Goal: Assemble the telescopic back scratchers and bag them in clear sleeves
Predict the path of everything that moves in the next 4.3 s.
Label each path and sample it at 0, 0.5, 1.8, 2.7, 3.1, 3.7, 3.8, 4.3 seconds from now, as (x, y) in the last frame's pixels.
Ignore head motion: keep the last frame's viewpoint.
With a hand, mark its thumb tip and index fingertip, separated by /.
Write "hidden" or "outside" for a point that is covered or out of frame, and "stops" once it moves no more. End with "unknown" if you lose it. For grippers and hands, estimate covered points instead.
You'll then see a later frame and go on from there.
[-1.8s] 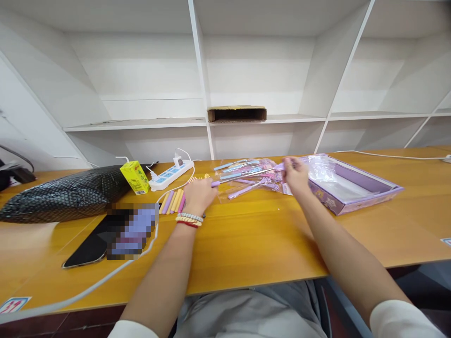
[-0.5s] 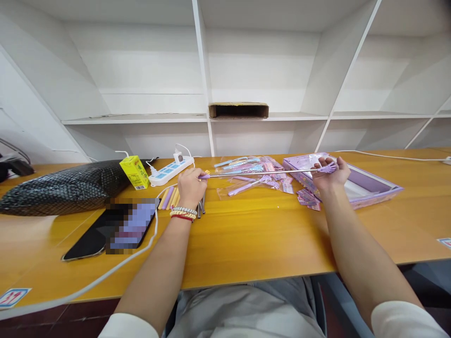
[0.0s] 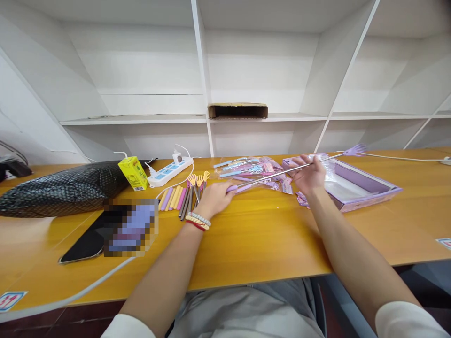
purple-claw telescopic back scratcher: (289, 170) (319, 146) (326, 143) (325, 131) (324, 127) (329, 150) (325, 153) (367, 166)
purple handle grip: (230, 190) (254, 199) (258, 197) (259, 199) (259, 202) (258, 194) (258, 194) hidden
left hand: (234, 190)/(234, 190) (265, 204)/(260, 197) (264, 202)/(257, 195) (272, 201)/(260, 204) (277, 208)/(257, 212) (264, 195)/(256, 201) (262, 194)/(255, 200) (232, 181)/(226, 194)
right hand: (316, 154)/(303, 159) (261, 175)/(273, 188) (260, 176)/(278, 183) (262, 172)/(281, 180) (266, 174)/(283, 179) (293, 157)/(300, 171) (293, 159)/(300, 172) (326, 158)/(328, 170)

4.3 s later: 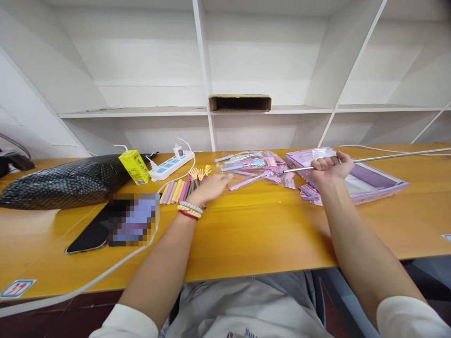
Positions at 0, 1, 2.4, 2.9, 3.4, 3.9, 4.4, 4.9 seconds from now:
purple-claw telescopic back scratcher: (373, 159) (310, 124) (303, 142) (280, 169) (259, 180) (256, 185) (195, 175) (189, 177)
left hand: (233, 175)/(228, 187) (189, 181)/(180, 183) (247, 182)/(247, 188) (222, 171)/(212, 185) (250, 194)/(238, 185) (253, 194)/(251, 196) (204, 178)/(195, 180) (197, 182)/(188, 182)
right hand: (330, 151)/(332, 164) (276, 165)/(282, 174) (291, 150)/(281, 159) (351, 151)/(343, 156) (272, 166)/(267, 172) (276, 160)/(267, 168) (262, 169)/(254, 180) (256, 176)/(252, 186)

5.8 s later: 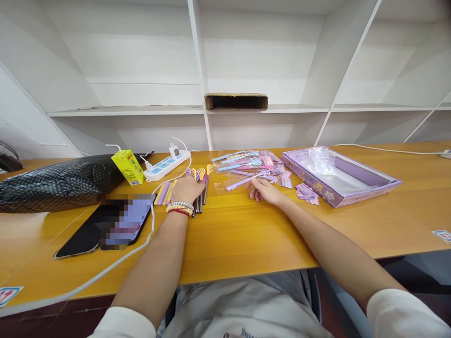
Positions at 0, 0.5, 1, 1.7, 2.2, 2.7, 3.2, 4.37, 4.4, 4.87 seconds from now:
purple-claw telescopic back scratcher: (247, 179) (247, 179) (247, 179) (253, 181) (251, 175) (256, 172) (254, 174) (252, 180) (251, 180) (250, 175)
purple handle grip: (235, 185) (235, 185) (235, 185) (242, 186) (241, 179) (244, 182) (243, 183) (241, 190) (241, 190) (240, 183)
clear plastic sleeve with pink header: (247, 180) (247, 180) (251, 180) (254, 181) (256, 173) (265, 163) (263, 166) (261, 172) (261, 172) (262, 169)
left hand: (207, 180)/(194, 180) (221, 181)/(210, 176) (234, 192)/(232, 184) (235, 191)/(236, 191) (232, 182)/(237, 178) (228, 186)/(233, 181) (236, 190)/(235, 192) (234, 205)/(229, 207) (234, 205)/(229, 208) (244, 189)/(239, 188)
right hand: (251, 178)/(248, 189) (251, 178)/(249, 189) (251, 190)/(251, 193) (251, 193)/(249, 192) (251, 190)/(250, 170) (253, 188)/(250, 168) (253, 188)/(251, 166) (264, 176)/(267, 156) stops

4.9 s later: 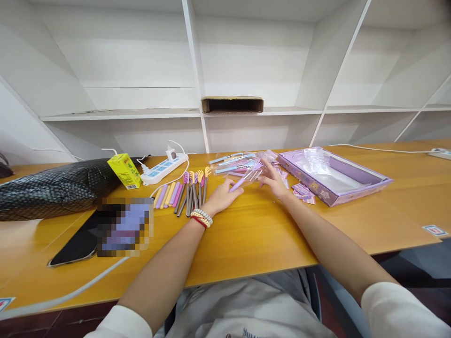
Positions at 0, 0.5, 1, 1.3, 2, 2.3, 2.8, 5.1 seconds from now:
purple-claw telescopic back scratcher: (247, 177) (247, 177) (226, 160) (229, 161) (247, 176) (246, 179) (246, 181) (246, 168)
purple handle grip: (237, 185) (236, 187) (219, 174) (221, 177) (234, 186) (233, 185) (232, 186) (151, 174)
clear plastic sleeve with pink header: (259, 170) (266, 165) (255, 169) (249, 172) (248, 182) stops
left hand: (241, 191)/(237, 189) (239, 194)/(236, 185) (223, 175)/(218, 186) (225, 175)/(221, 187) (236, 189)/(231, 194) (232, 189)/(232, 187) (234, 189)/(233, 185) (181, 173)/(185, 174)
right hand: (259, 179)/(261, 158) (275, 168)/(280, 152) unknown

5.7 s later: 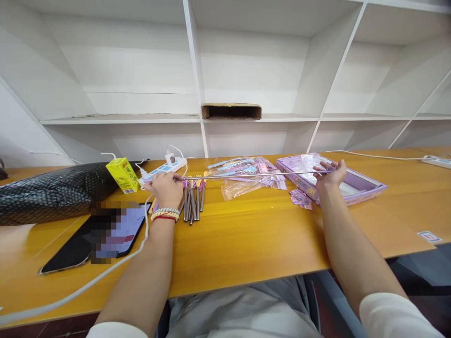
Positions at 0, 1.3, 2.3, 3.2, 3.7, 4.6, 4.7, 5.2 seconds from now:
purple-claw telescopic back scratcher: (245, 176) (239, 176) (230, 186) (239, 165) (235, 173) (235, 172) (235, 172) (239, 173)
purple handle grip: (150, 181) hidden hidden (140, 174) (138, 175) (137, 176) (137, 175) (139, 181)
left hand: (178, 180)/(181, 179) (203, 184)/(198, 186) (227, 186)/(230, 184) (172, 173)/(173, 171) (169, 175)/(168, 174) (168, 175)/(171, 175) (168, 174)/(171, 174) (171, 179)/(175, 176)
right hand: (341, 163)/(333, 163) (288, 160)/(280, 167) (250, 180)/(250, 189) (340, 157)/(330, 161) (335, 160)/(328, 162) (344, 161)/(331, 161) (343, 161)/(331, 161) (344, 162)/(335, 160)

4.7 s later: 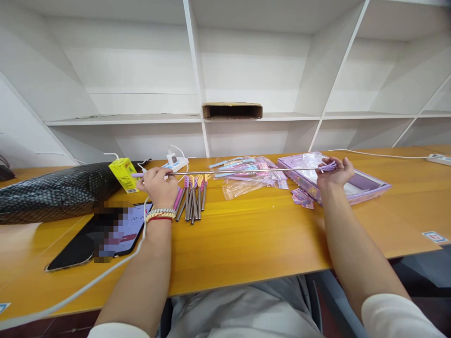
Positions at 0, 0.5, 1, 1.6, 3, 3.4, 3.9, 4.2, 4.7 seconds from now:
purple-claw telescopic back scratcher: (236, 171) (240, 172) (241, 175) (244, 179) (269, 182) (269, 180) (351, 156) (286, 170) (276, 180)
purple handle grip: (139, 175) (141, 181) (142, 183) hidden (253, 197) (252, 198) (243, 192) (237, 189) (240, 193)
left hand: (169, 174)/(173, 173) (173, 178)/(177, 175) (180, 181)/(179, 175) (215, 187)/(214, 185) (264, 206)/(258, 200) (265, 205)/(255, 203) (256, 195)/(242, 204) (245, 188)/(237, 199) (247, 190)/(238, 203)
right hand: (346, 160)/(333, 159) (346, 161)/(337, 158) (334, 159)/(335, 163) (289, 158)/(281, 169) (256, 175)/(270, 183) (251, 177)/(271, 182) (338, 146)/(347, 158) (310, 150)/(294, 167) (290, 151)/(282, 179)

